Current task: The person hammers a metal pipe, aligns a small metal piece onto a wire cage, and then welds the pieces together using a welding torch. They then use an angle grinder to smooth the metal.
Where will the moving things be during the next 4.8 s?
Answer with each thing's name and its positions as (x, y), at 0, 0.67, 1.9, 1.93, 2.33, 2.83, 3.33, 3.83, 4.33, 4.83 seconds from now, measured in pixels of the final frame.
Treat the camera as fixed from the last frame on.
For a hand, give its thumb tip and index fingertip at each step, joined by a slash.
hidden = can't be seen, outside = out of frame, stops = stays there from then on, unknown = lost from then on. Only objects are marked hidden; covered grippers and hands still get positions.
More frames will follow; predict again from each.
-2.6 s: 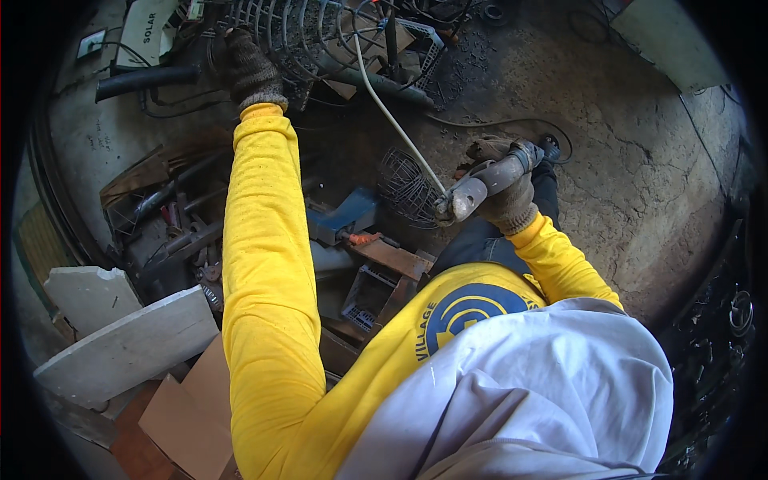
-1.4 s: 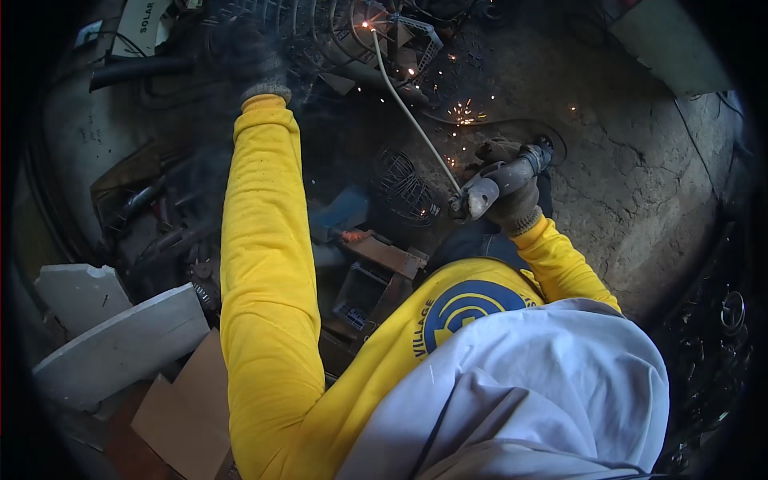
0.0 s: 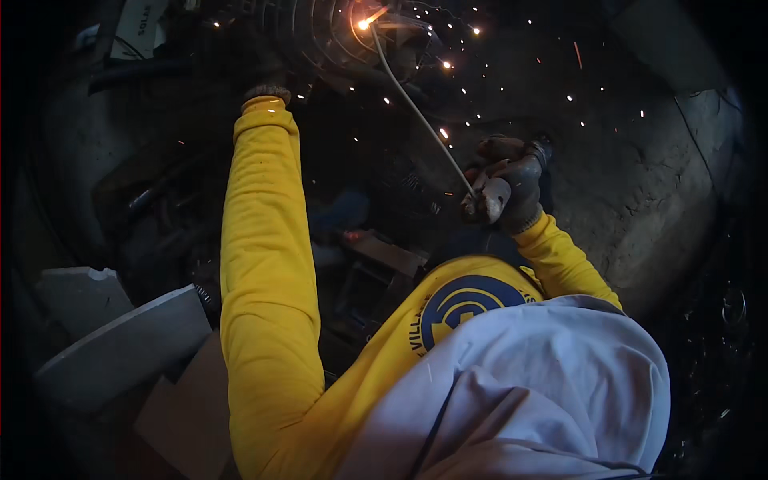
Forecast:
welding electrode holder with rod: (506, 182) (504, 175) (503, 177) (502, 178) (501, 172) (501, 170) (525, 176) (640, 139) hidden hidden
left hand: (252, 30)/(237, 18) (253, 25)/(247, 18) (256, 27)/(246, 14) (255, 27)/(245, 15) (254, 27)/(246, 17) (249, 33)/(239, 15) (261, 25)/(252, 9) (268, 23)/(261, 16) (256, 30)/(245, 25) (259, 170)/(259, 171)
right hand: (475, 183)/(485, 152) (471, 175)/(477, 157) (469, 186)/(474, 160) (468, 183)/(473, 160) (466, 178)/(481, 144) (473, 164)/(475, 141) (488, 175)/(496, 144) (591, 129)/(621, 109) unknown

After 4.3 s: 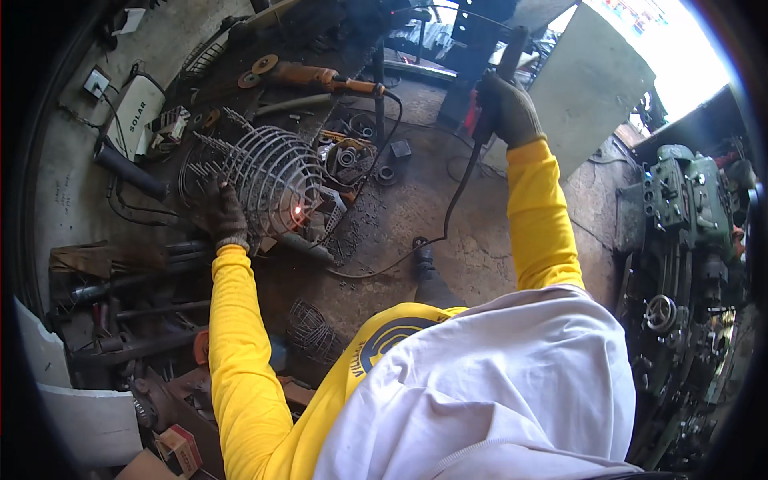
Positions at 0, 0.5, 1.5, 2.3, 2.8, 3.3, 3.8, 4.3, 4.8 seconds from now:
welding electrode holder with rod: (504, 74) (427, 4) (412, 12) (410, 19) stops
orange angle grinder: (307, 78) (307, 78) (307, 78) (307, 78) (307, 78) (307, 80) (347, 56) (401, 113) (393, 157)
left hand: (222, 189)/(212, 179) (211, 307)/(208, 309) (323, 332)/(320, 339) (342, 324)/(344, 330) (360, 327)/(361, 331) (403, 330)/(400, 330) (422, 154)/(397, 159) (435, 98)/(405, 104) (425, 135)/(405, 140)
right hand: (483, 71)/(479, 76) outside (401, 3)/(426, 3) (422, 165)/(423, 164) (386, 91)/(382, 99) (340, 90)/(338, 100) (402, 91)/(395, 87) (469, 114)/(441, 112) (473, 144)/(447, 138)

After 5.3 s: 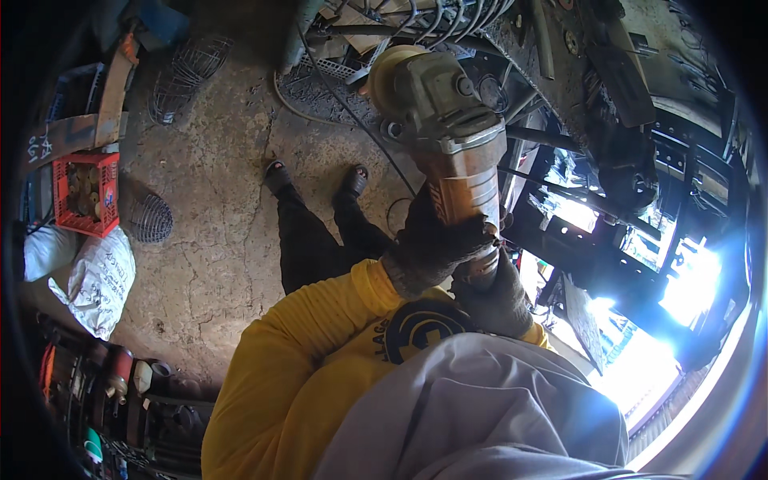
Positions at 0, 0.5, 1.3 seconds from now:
orange angle grinder: (456, 158) (460, 145) (463, 143)
left hand: (482, 228)/(474, 186) (484, 216)/(475, 175) (494, 217)/(474, 169)

